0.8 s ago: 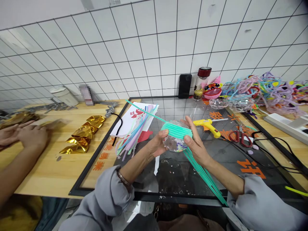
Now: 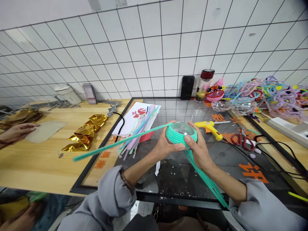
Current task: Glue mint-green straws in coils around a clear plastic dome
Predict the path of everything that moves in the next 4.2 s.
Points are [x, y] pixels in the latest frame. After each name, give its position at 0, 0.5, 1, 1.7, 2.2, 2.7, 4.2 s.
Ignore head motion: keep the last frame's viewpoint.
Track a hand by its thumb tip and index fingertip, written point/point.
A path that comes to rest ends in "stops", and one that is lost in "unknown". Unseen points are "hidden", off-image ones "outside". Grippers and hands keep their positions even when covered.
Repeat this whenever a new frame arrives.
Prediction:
clear plastic dome with mint-green coils: [181, 135] [182, 136] [182, 137] [182, 139] [185, 144] [185, 144] [178, 136]
left hand: [185, 148]/[175, 124] [181, 140]/[176, 124] [168, 127]/[174, 124] [186, 151]/[176, 126] [187, 158]/[182, 130] [185, 158]/[183, 130] [170, 140]/[176, 122]
right hand: [185, 136]/[188, 123] [187, 136]/[189, 125] [196, 131]/[187, 124] [200, 131]/[187, 125] [202, 127]/[185, 128] [201, 127]/[184, 128] [200, 131]/[184, 124]

